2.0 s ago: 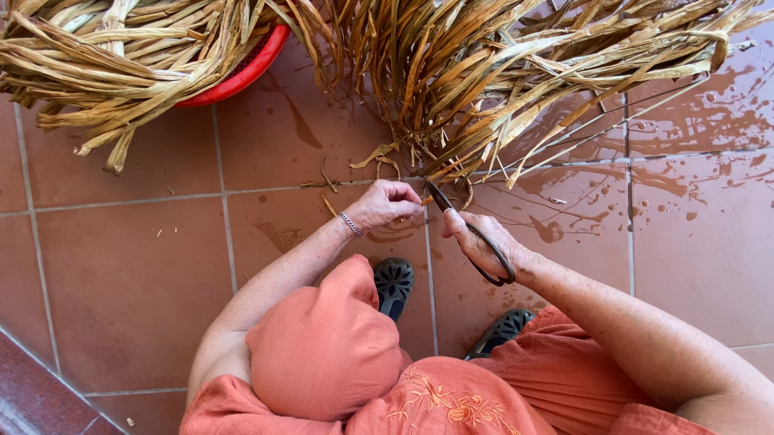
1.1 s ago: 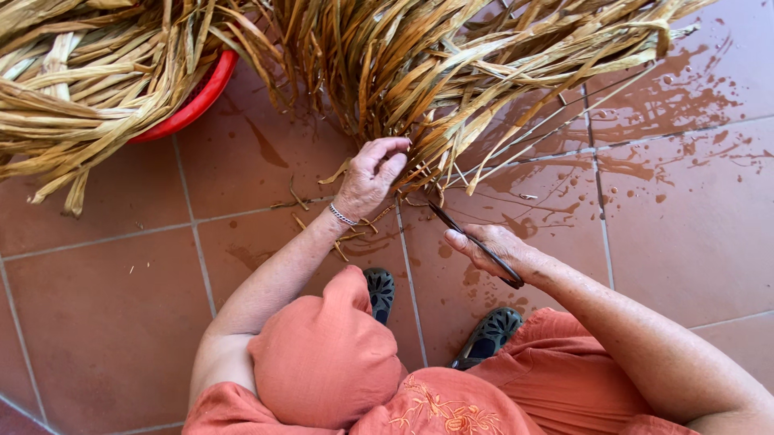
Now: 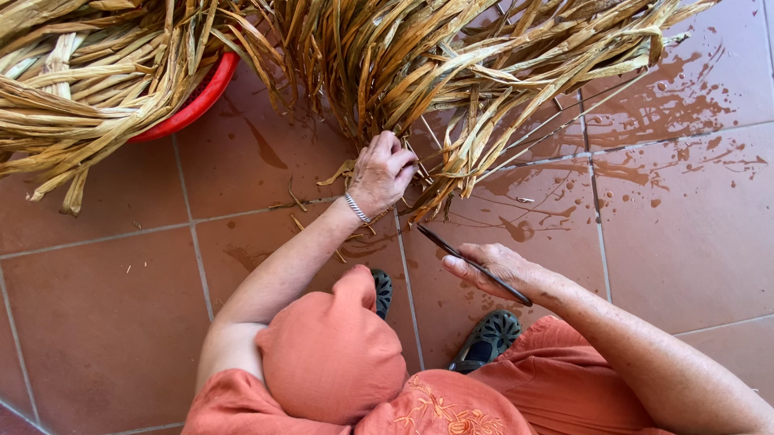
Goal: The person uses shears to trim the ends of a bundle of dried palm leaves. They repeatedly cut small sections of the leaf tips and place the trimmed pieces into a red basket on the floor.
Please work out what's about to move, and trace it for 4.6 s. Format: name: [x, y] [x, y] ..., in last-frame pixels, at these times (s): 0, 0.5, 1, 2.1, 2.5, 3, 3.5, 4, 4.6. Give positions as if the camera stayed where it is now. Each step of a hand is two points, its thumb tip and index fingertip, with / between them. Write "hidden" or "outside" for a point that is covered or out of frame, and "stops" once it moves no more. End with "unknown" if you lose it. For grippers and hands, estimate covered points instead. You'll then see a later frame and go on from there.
black metal shears: [468, 261] [459, 229] [457, 220] [460, 237] [466, 233] [458, 233] [462, 222] [462, 223] [447, 225]
left hand: [412, 170]/[410, 162] [400, 186]/[409, 188] [407, 200]/[409, 200] [391, 195]/[401, 169] [413, 190]/[415, 189] [407, 200]/[410, 202] [406, 218]/[408, 219] [395, 158]/[392, 136] [389, 195]/[401, 180]
right hand: [447, 261]/[457, 267] [451, 221]/[446, 237] [446, 204]/[439, 219] [440, 224]/[443, 237] [457, 219]/[450, 240] [445, 218]/[441, 237] [449, 207]/[449, 230] [446, 214]/[450, 232] [429, 212]/[431, 227]

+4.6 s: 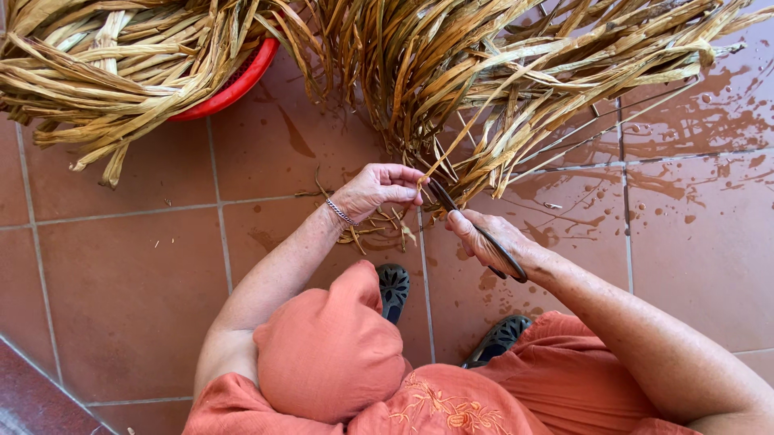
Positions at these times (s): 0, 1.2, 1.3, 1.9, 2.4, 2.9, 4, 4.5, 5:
black metal shears: [469, 226] [484, 227] [485, 229] [478, 224] [463, 218] [457, 214] [458, 210] [477, 208] [463, 212]
left hand: [412, 191]/[425, 178] [432, 154]/[431, 135] [438, 152]/[435, 130] [412, 162]/[421, 159] [412, 184]/[418, 191] [413, 181]/[421, 199] [382, 203]/[393, 178] [434, 147]/[427, 134] [398, 168]/[406, 168]
right hand: [452, 212]/[452, 228] [468, 219]/[471, 234] [469, 221]/[472, 236] [461, 213]/[463, 231] [442, 204]/[451, 223] [434, 197]/[441, 205] [442, 191]/[439, 219] [468, 188]/[453, 216] [448, 198]/[445, 215]

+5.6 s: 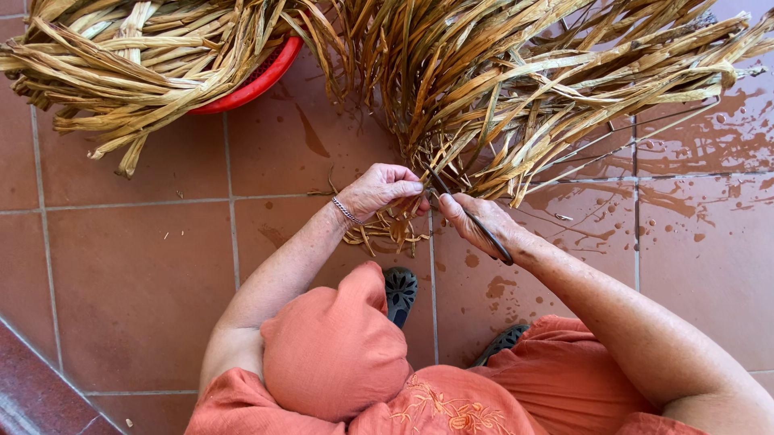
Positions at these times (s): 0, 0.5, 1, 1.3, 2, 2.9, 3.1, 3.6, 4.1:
black metal shears: [466, 214] [469, 212] [467, 214] [466, 214] [520, 202] [477, 220] [461, 222] [462, 223] [480, 266]
left hand: [418, 185]/[421, 190] [406, 181]/[408, 182] [409, 192]/[410, 192] [408, 194]/[409, 194] [413, 182]/[426, 163] [411, 182]/[419, 183] [410, 187]/[417, 193] [414, 193]/[416, 197] [381, 208]/[386, 204]
right hand: [441, 196]/[447, 210] [451, 194]/[450, 212] [449, 195]/[448, 215] [454, 193]/[451, 223] [542, 161]/[490, 198] [468, 202]/[455, 230] [444, 207]/[445, 231] [443, 206]/[450, 236] [454, 270]/[475, 269]

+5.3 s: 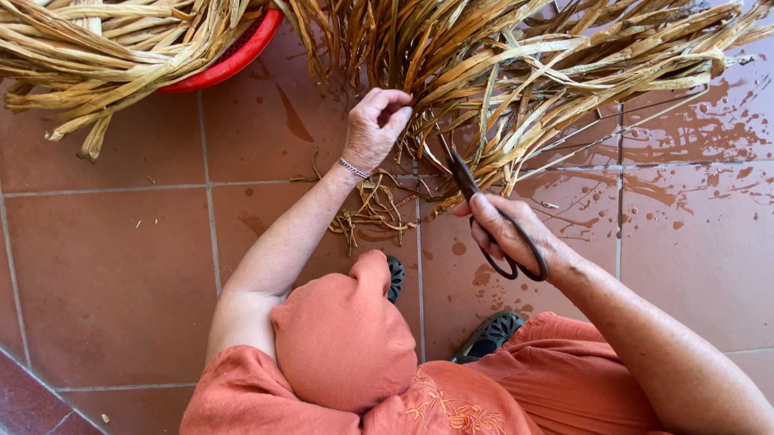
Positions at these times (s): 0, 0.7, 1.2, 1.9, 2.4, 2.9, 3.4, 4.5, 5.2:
black metal shears: [483, 209] [478, 208] [454, 208] [444, 187] [439, 183] [445, 208] [421, 215] [432, 221] [513, 160]
loose bundle of dried palm leaves: [490, 66] [489, 66] [488, 69] [490, 66] [491, 63] [489, 65] [489, 64] [489, 56] [493, 51]
left hand: [406, 112]/[406, 101] [403, 151]/[416, 141] [386, 151]/[389, 154] [370, 133]/[374, 137] [379, 145]/[385, 149] [367, 175]/[358, 159] [349, 177]/[344, 172] [344, 167]/[331, 172] [462, 171]/[472, 154]
right hand: [479, 201]/[462, 217] [471, 192]/[454, 213] [438, 193]/[432, 213] [433, 169]/[416, 189] [433, 154]/[419, 190] [425, 192]/[424, 217] [392, 199]/[406, 223] [402, 218]/[424, 229] [493, 161]/[497, 136]

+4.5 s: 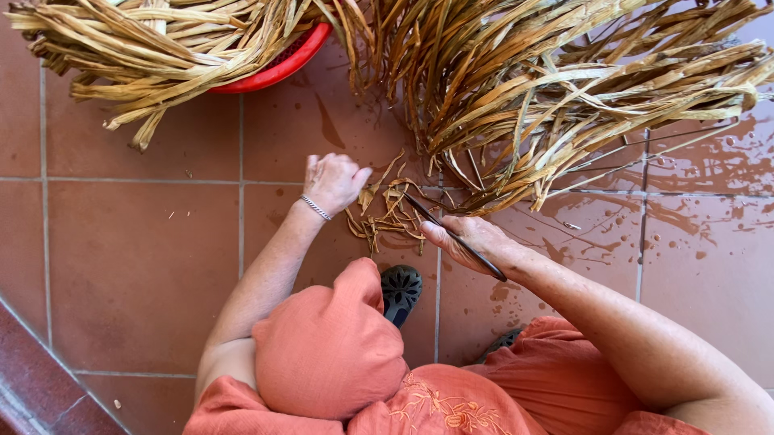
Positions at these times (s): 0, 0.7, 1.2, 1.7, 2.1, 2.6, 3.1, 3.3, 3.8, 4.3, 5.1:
black metal shears: [452, 234] [538, 180] [534, 134] [579, 174] [579, 71] [510, 130] [491, 160] [491, 149] [487, 169] [477, 174] [509, 160]
loose bundle of dried palm leaves: [520, 79] [524, 74] [529, 66] [543, 58] [540, 44] [540, 44] [536, 43] [536, 37] [537, 45] stops
left hand: [367, 177]/[354, 181] [485, 187]/[497, 172] [460, 114]/[458, 111] [476, 121]/[479, 122] [460, 124]/[462, 127] [427, 114]/[423, 121] [424, 116]/[422, 119] [431, 122]/[430, 124] [409, 127]/[408, 129] [409, 147]/[405, 145] [382, 174]/[403, 160]
right hand: [424, 228]/[443, 242] [518, 179]/[523, 156] [522, 145]/[527, 103] [564, 188]/[568, 151] [560, 51]/[539, 64] [513, 83]/[479, 131] [489, 117]/[463, 161] [488, 104]/[461, 149] [488, 135]/[459, 172] [468, 136]/[446, 176] [509, 120]/[474, 159]

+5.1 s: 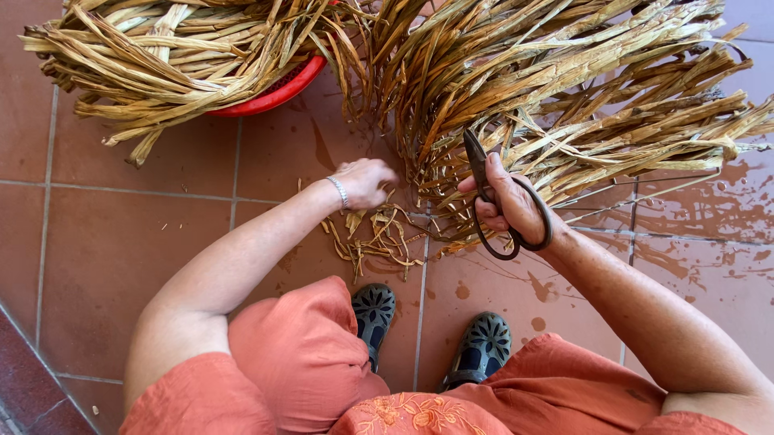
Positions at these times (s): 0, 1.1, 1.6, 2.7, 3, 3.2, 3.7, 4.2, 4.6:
black metal shears: [496, 193] [463, 214] [503, 214] [481, 226] [478, 230] [479, 225] [531, 183] [538, 179] [530, 183]
left hand: [376, 196]/[399, 183] [419, 182]/[423, 189] [444, 177]/[448, 166] [437, 186]/[431, 186] [379, 218]/[388, 195] [400, 153]/[397, 157] [440, 122]/[438, 116] [432, 137]/[420, 148] [440, 121]/[438, 110]
right hand: [496, 156]/[463, 189] [447, 189]/[440, 215] [510, 182]/[472, 207] [484, 192]/[453, 223] [479, 194]/[449, 227] [481, 190]/[446, 221] [553, 140]/[500, 168] [549, 132]/[506, 164] [534, 145]/[496, 174]

